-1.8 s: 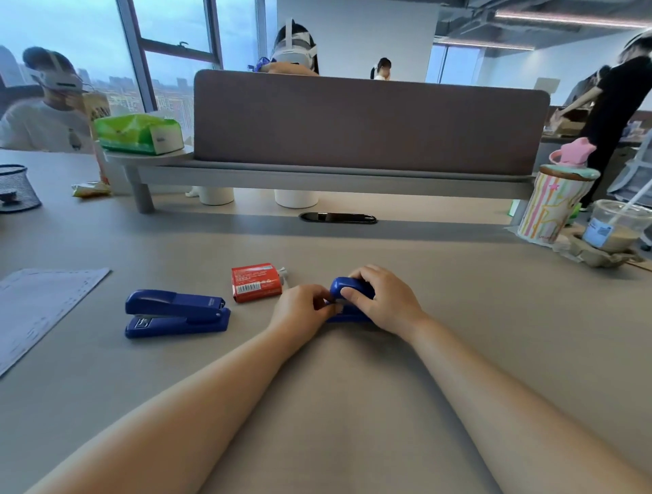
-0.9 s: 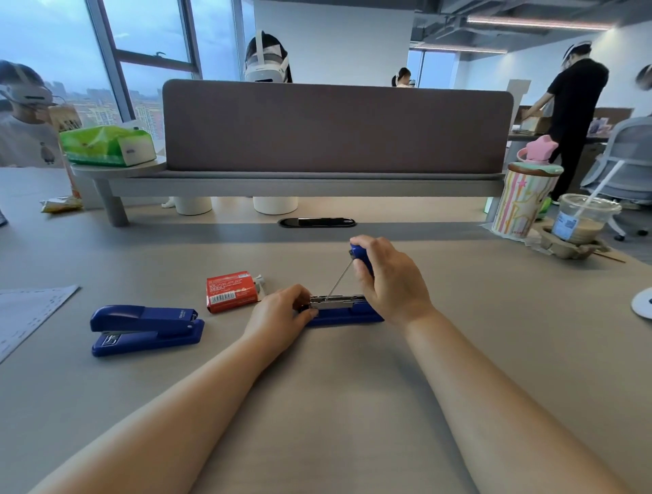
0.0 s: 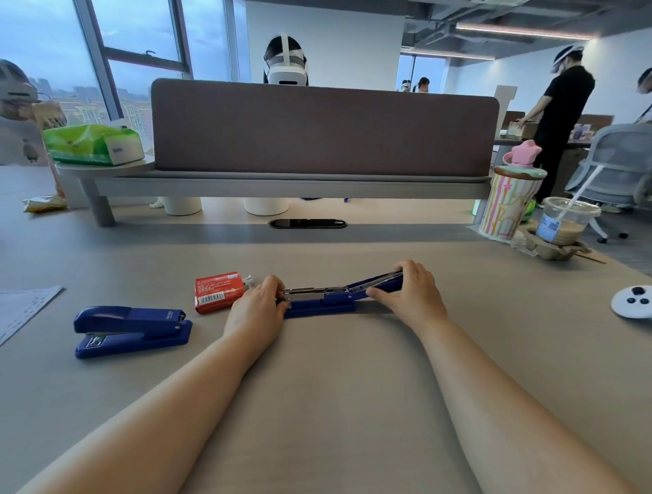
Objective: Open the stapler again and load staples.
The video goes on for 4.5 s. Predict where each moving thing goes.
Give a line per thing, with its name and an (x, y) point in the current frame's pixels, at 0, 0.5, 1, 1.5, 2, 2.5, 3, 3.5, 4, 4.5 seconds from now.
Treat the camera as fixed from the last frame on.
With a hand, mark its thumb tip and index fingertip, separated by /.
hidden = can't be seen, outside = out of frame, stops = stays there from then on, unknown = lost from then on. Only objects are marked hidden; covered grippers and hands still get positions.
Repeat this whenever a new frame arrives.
red staple box: (220, 291) (220, 291) (241, 287) (226, 264) (224, 266) (218, 268) (210, 271) (172, 280) stops
strip of staples: hidden hidden hidden hidden hidden (265, 278) (283, 271) (290, 271) (282, 284) (286, 279)
left hand: (288, 296)/(281, 288) (269, 293)/(265, 263) (248, 300)/(246, 265) (260, 294)/(241, 241) (263, 296)/(244, 243) (264, 298)/(246, 246) (249, 299)/(246, 257) (273, 280)/(273, 254) (280, 282)/(279, 282) (283, 286)/(280, 281)
right hand: (368, 288)/(394, 271) (351, 297)/(375, 278) (293, 278)/(300, 276) (275, 278)/(266, 259) (267, 285)/(265, 275) (269, 273)/(270, 274) (289, 264)/(283, 254) (293, 278)/(287, 267) (285, 282)/(282, 274) (291, 275)/(291, 269)

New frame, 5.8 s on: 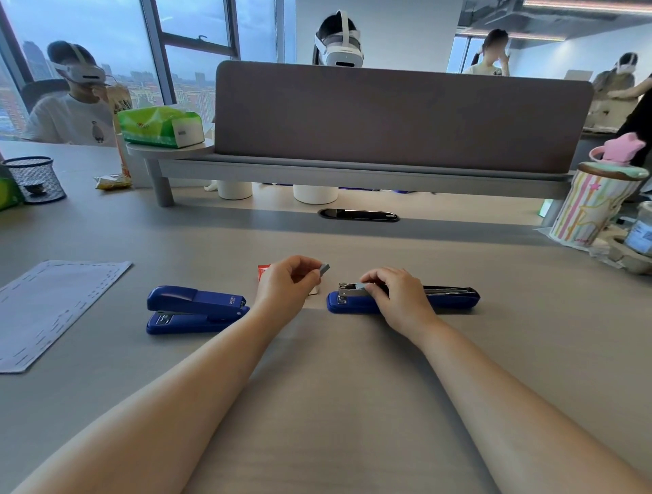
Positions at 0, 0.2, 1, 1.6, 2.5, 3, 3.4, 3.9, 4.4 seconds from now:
blue stapler: (402, 299) (402, 299) (402, 299) (378, 301) (377, 302) (376, 300) (382, 299) (396, 300) (406, 298)
strip of staples: (324, 269) (324, 269) (342, 287) (372, 287) (373, 287) hidden hidden hidden hidden
left hand: (316, 270)/(322, 264) (313, 270)/(319, 264) (334, 279)/(337, 275) (340, 308)/(340, 283) (331, 304)/(338, 297) (330, 299)/(340, 295) (331, 298)/(340, 293) (324, 299)/(318, 298) (340, 295)/(341, 292)
right hand: (366, 282)/(360, 280) (372, 280)/(362, 266) (341, 294)/(337, 275) (376, 287)/(368, 282) (378, 286)/(365, 284) (380, 287)/(364, 246) (377, 284)/(370, 275) (387, 307)/(421, 299) (399, 300)/(437, 292)

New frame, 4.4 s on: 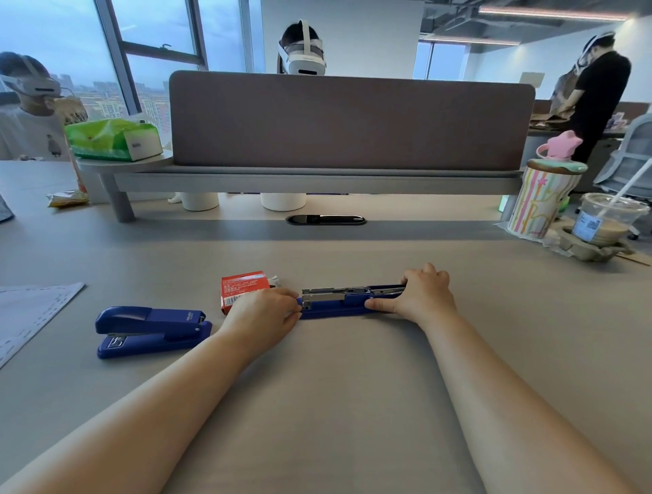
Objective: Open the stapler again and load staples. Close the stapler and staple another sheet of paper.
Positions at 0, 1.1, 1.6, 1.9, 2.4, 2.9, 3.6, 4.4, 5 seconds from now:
blue stapler: (354, 303) (327, 295) (312, 302) (283, 338) (94, 431) (4, 419) outside outside outside
white sheet of paper with staples: (26, 313) (26, 313) (26, 313) (26, 313) (26, 313) (12, 337) outside (27, 386) (38, 399)
left hand: (302, 302)/(305, 299) (288, 305)/(297, 302) (267, 315)/(274, 322) (230, 350)/(241, 345) (9, 407)/(0, 376) outside outside outside outside
right hand: (363, 303)/(400, 292) (332, 281)/(325, 252) (307, 314)/(312, 281) (278, 355)/(291, 332) (99, 427)/(138, 393) (33, 408)/(77, 378) outside/(6, 346) outside outside

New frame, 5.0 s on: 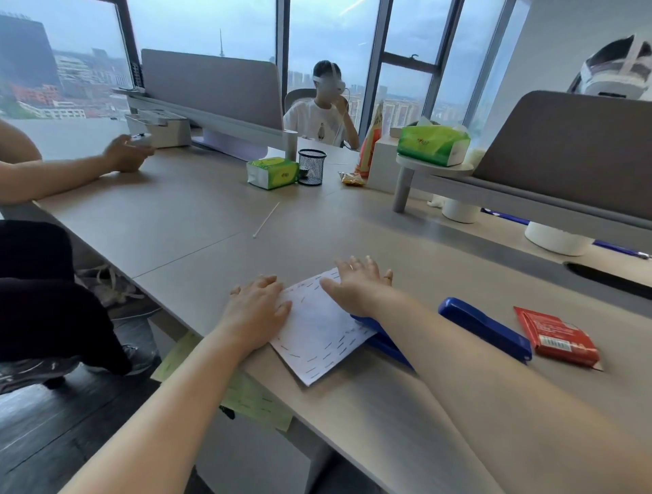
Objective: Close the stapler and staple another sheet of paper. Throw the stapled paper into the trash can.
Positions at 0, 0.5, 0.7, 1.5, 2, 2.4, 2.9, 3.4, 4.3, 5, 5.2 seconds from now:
white sheet of paper with staples: (318, 324) (318, 324) (320, 325) (297, 315) (251, 262) (273, 325) (327, 332) (445, 327) (644, 352) outside outside
left hand: (288, 296)/(284, 280) (277, 291)/(271, 289) (285, 295)/(267, 286) (273, 310)/(245, 294) (193, 285)/(184, 290) (245, 267)/(216, 185) (311, 282)/(309, 273) (399, 274)/(416, 258) outside/(637, 288) outside outside
right hand: (326, 277)/(338, 258) (321, 288)/(330, 269) (319, 287)/(330, 266) (346, 299)/(341, 295) (281, 278)/(287, 269) (290, 295)/(278, 301) (365, 328)/(362, 318) (524, 311)/(523, 311) outside outside unknown

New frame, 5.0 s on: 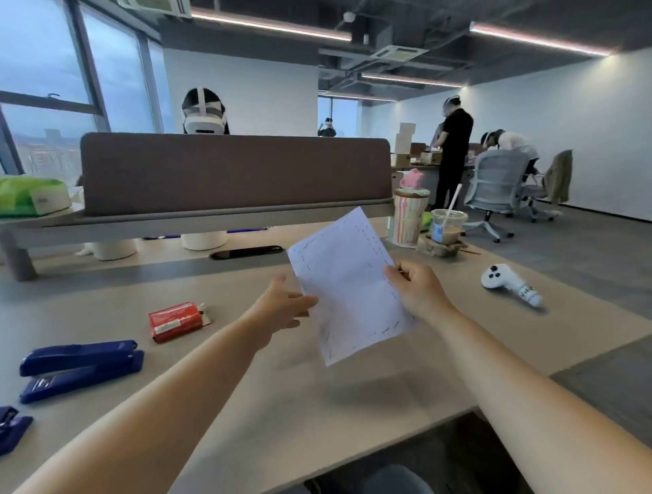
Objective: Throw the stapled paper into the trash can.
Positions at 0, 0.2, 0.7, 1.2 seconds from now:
white sheet of paper with staples: (350, 285) (424, 292) (645, 362) outside
left hand: (318, 297)/(285, 273) (384, 309)/(377, 284) (590, 339)/(590, 313) outside
right hand: (386, 268)/(392, 289) (462, 275)/(467, 295) outside outside

